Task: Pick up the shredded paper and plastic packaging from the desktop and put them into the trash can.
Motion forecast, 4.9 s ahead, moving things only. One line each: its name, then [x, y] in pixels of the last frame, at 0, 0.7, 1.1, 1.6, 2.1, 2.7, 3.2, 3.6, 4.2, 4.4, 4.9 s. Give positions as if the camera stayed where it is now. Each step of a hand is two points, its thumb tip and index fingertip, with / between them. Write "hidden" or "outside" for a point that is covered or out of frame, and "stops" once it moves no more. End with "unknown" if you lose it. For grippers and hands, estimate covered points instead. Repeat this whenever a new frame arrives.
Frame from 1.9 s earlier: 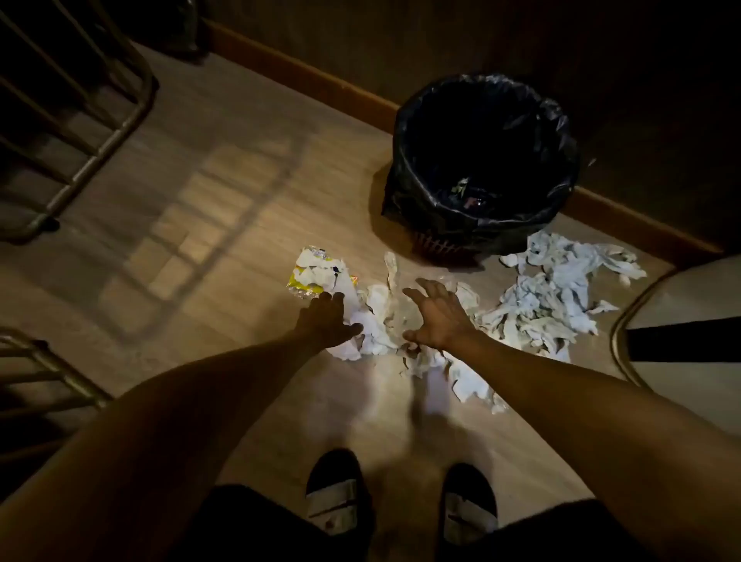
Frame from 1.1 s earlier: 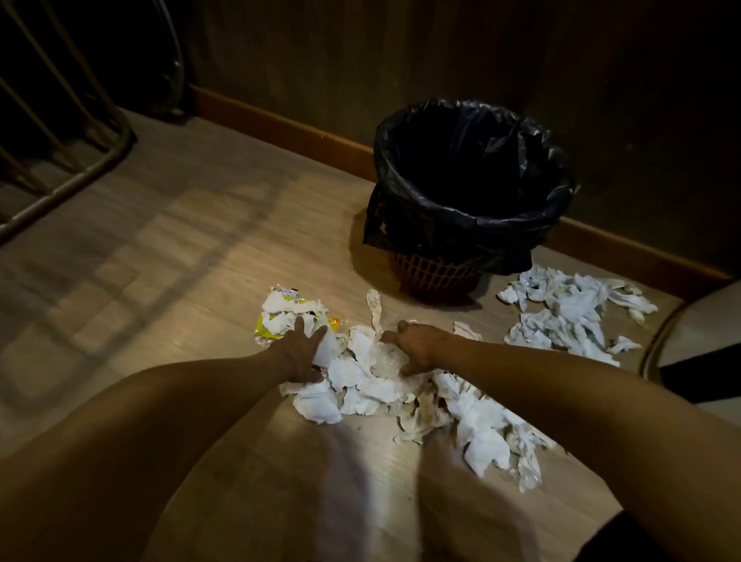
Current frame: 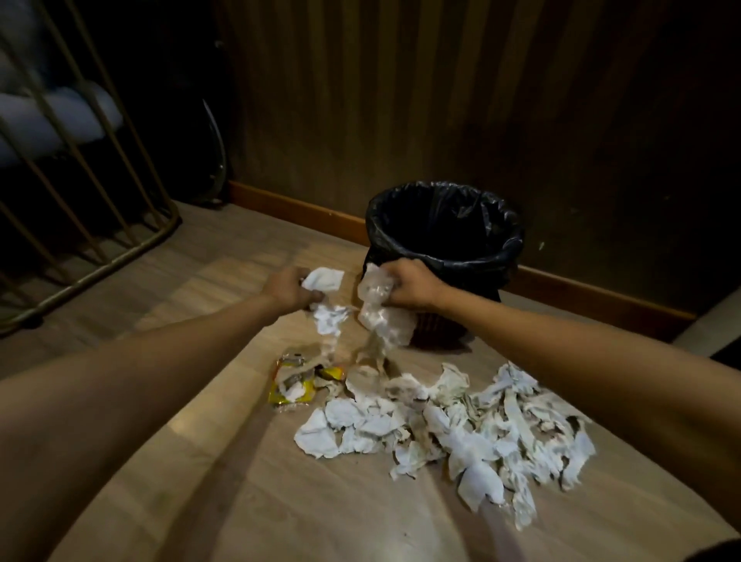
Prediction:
crumpled white tissue: [325, 298] [441, 187] hidden hidden hidden hidden hidden hidden hidden hidden hidden
clear plastic bag: [384, 308] [498, 202] [471, 216] [450, 246] stops
yellow plastic wrapper: [299, 381] [299, 381] [299, 381] [299, 381] [299, 381] [311, 381] [331, 392] [329, 426] [342, 340] [313, 349] [360, 376]
bunch of shredded white paper: [376, 419] [376, 419] [376, 419] [376, 419] [376, 419] [376, 409] [421, 377] [429, 403] [435, 390] [437, 385] [437, 382]
left hand: [321, 299]/[317, 290] [445, 190]/[428, 167] [433, 204]/[424, 189] [338, 283]/[332, 268] [318, 386]/[311, 334] [332, 412]/[340, 361] [329, 387]/[345, 386] [310, 432]/[347, 410] [349, 341]/[346, 333] [375, 347]/[367, 337] [368, 379]/[374, 374]
right hand: [375, 300]/[380, 291] [508, 188]/[512, 188] [473, 207]/[502, 170] [440, 219]/[438, 205] [366, 348]/[362, 330] [375, 399]/[364, 383] [420, 371]/[413, 360] [432, 410]/[420, 392] [438, 397]/[432, 386] [444, 390]/[432, 379] [443, 386]/[433, 372]

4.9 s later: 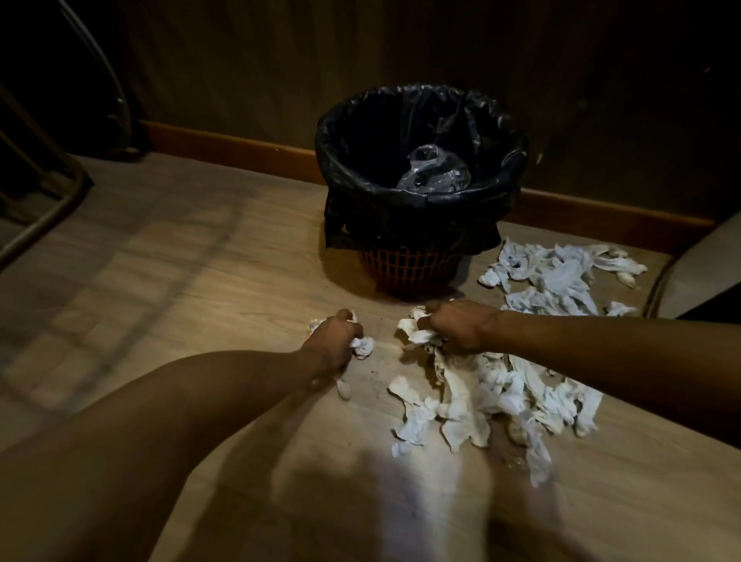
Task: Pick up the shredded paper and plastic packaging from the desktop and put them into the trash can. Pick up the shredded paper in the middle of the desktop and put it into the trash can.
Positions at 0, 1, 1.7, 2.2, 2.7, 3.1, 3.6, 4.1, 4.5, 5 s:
yellow plastic wrapper: [342, 340] [368, 148] hidden hidden [387, 172] stops
bunch of shredded white paper: [431, 338] [407, 314] [427, 192] [424, 114] [427, 171] stops
bunch of shredded white paper: hidden [440, 416] [440, 416] [440, 416] [440, 416] [440, 416] [455, 410] [478, 412] [491, 389] [541, 422]
bunch of shredded white paper: hidden hidden [544, 371] [544, 371] [544, 371] [544, 371] [544, 371] [538, 366] [521, 330] [595, 366]
left hand: [350, 348]/[356, 340] [383, 118]/[368, 87] [349, 93]/[327, 75] [310, 215]/[308, 214] [376, 298]/[374, 297] [405, 379]/[408, 308] [408, 436]/[459, 367] [434, 421]/[492, 399] [445, 392]/[450, 373] [495, 415]/[520, 391]
right hand: [439, 346]/[425, 331] [424, 316]/[416, 296] [462, 167]/[458, 155] [426, 86]/[466, 60] [523, 123]/[520, 90] [563, 246]/[556, 238] [590, 420]/[515, 346] [531, 381]/[497, 334] [528, 330]/[524, 315] [619, 367]/[589, 344]

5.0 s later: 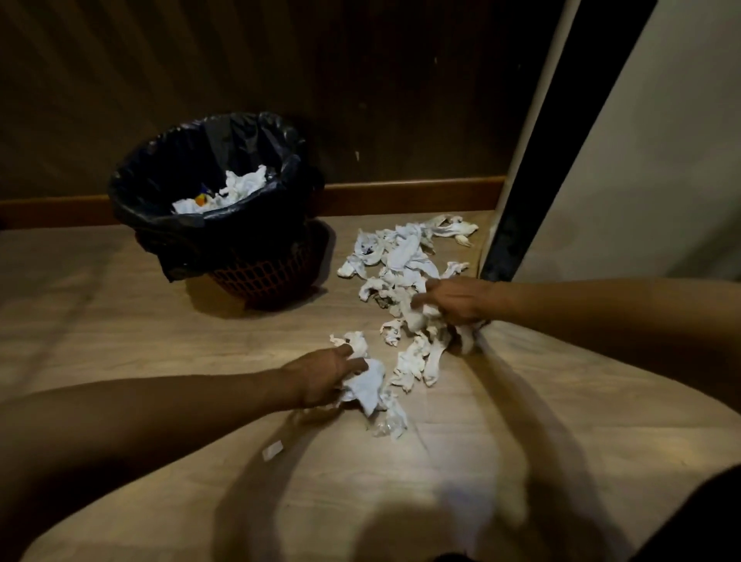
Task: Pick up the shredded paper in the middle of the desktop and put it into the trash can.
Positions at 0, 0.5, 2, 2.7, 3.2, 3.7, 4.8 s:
bunch of shredded white paper: [364, 385] [373, 403] [198, 148] [189, 177] [196, 182] [189, 200] [189, 200]
bunch of shredded white paper: [431, 322] [434, 353] [412, 246] [256, 130] [238, 126] [208, 129] [255, 187]
left hand: [341, 391]/[363, 363] [350, 414]/[392, 394] [201, 165]/[188, 138] [137, 165]/[122, 137] [147, 134]/[119, 138] [145, 194]/[147, 191] [203, 339]/[212, 330]
right hand: [440, 317]/[416, 305] [447, 352]/[417, 352] [399, 241]/[381, 215] [246, 117]/[241, 83] [225, 102]/[231, 66] [201, 125]/[188, 71] [286, 152]/[285, 121]

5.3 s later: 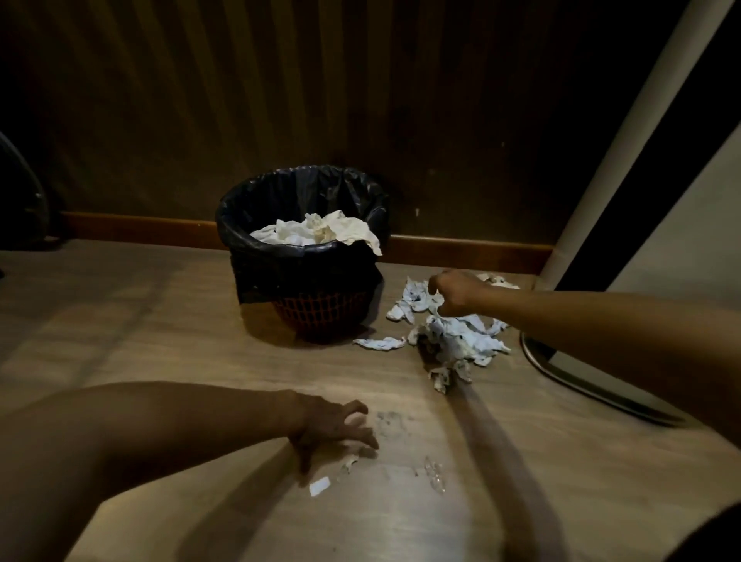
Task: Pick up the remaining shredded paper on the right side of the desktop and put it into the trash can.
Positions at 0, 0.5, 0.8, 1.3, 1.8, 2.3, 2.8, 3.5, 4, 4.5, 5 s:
wad of white paper scraps: [417, 334] [417, 334] [417, 334] [417, 349] [428, 354] [426, 366] [409, 293] [288, 180] [272, 234] hidden hidden
bunch of shredded white paper: [465, 342] [465, 342] [458, 323] [461, 320] [467, 334] [477, 338] [482, 312] [402, 183] [310, 168] [300, 220] [300, 220]
right hand: [440, 312]/[432, 291] [464, 372]/[452, 325] [457, 367]/[448, 346] [474, 347]/[464, 305] [472, 341]/[466, 332] [479, 343]/[472, 331] [486, 317]/[478, 304] [411, 194]/[406, 190] [321, 162]/[329, 120] [344, 174]/[336, 161] [443, 297]/[438, 292]

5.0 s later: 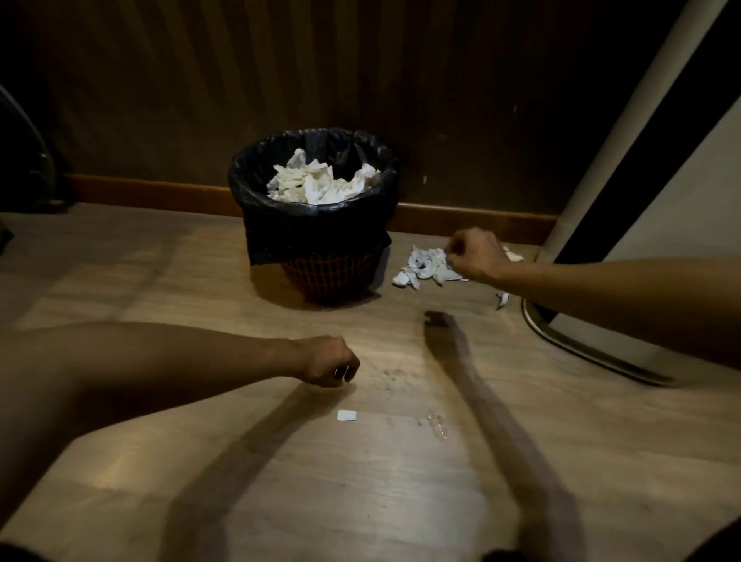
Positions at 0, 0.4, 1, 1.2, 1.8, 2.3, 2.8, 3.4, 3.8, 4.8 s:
small clear plastic scrap: [437, 425] [437, 425] [446, 337] hidden hidden hidden hidden hidden hidden hidden
wad of white paper scraps: [426, 267] [426, 267] [426, 267] [426, 267] [446, 265] [455, 266] [436, 286] [437, 261] [414, 181] [306, 161]
small crumpled white tissue: [511, 255] [511, 255] [511, 255] [511, 255] [485, 251] [492, 256] [473, 263] [489, 234] [463, 177] [352, 166]
left hand: [338, 379]/[343, 377] [350, 417]/[360, 407] [393, 321]/[400, 321] [426, 293]/[426, 291] [428, 287]/[423, 286] [466, 288]/[458, 271] [431, 296]/[436, 293] [430, 266]/[424, 265] [399, 193]/[395, 193] [295, 148]/[294, 123]
right hand: [451, 259]/[446, 254] [446, 399]/[427, 384] [450, 338]/[448, 338] [500, 290]/[496, 291] [497, 266]/[500, 250] [497, 267]/[495, 259] [473, 277]/[480, 271] [490, 247]/[497, 235] [460, 186]/[470, 180] [356, 152]/[357, 128]

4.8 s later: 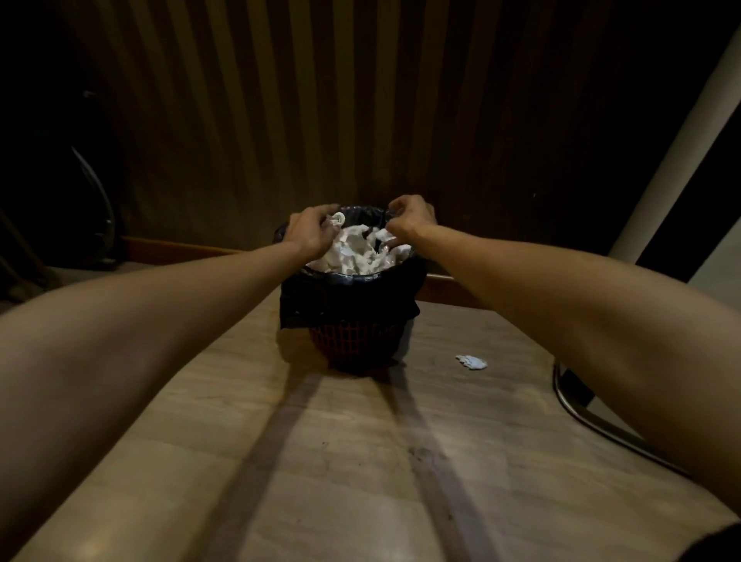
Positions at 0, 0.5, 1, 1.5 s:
wad of white paper scraps: [344, 235] [345, 253] stops
left hand: [336, 225]/[336, 203] [335, 235]/[338, 198] [395, 343]/[409, 326] [366, 385]/[379, 360]
right hand: [390, 229]/[391, 209] [449, 239]/[447, 229] [470, 354]/[464, 348] [481, 377]/[478, 376]

